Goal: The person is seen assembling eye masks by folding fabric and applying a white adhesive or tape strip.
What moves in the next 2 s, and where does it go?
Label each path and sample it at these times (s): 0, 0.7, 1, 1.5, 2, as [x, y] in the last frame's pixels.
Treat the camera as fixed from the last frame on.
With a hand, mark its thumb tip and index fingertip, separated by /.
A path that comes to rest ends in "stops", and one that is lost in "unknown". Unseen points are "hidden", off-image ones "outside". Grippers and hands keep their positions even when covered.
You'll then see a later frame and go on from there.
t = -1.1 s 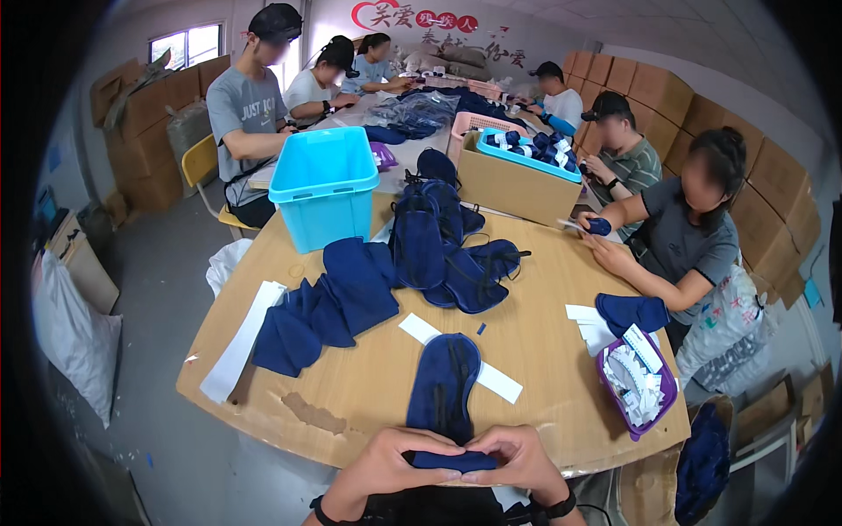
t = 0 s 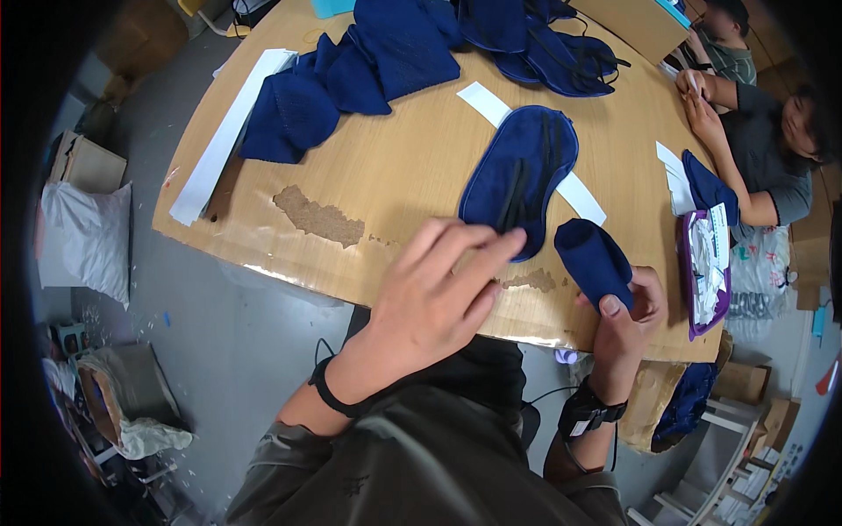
folded navy fabric piece: [595, 264] [573, 267] [546, 270] [532, 248] [531, 260]
navy eye mask with black straps: [521, 181] [534, 211] stops
left hand: [489, 284]/[520, 243] [486, 287]/[510, 277] [488, 296]/[512, 287] [489, 298]/[513, 288] [489, 304]/[514, 290]
right hand: [605, 295]/[614, 269] [572, 299]/[598, 264] [554, 296]/[576, 265] [548, 273]/[561, 238] [550, 285]/[560, 250]

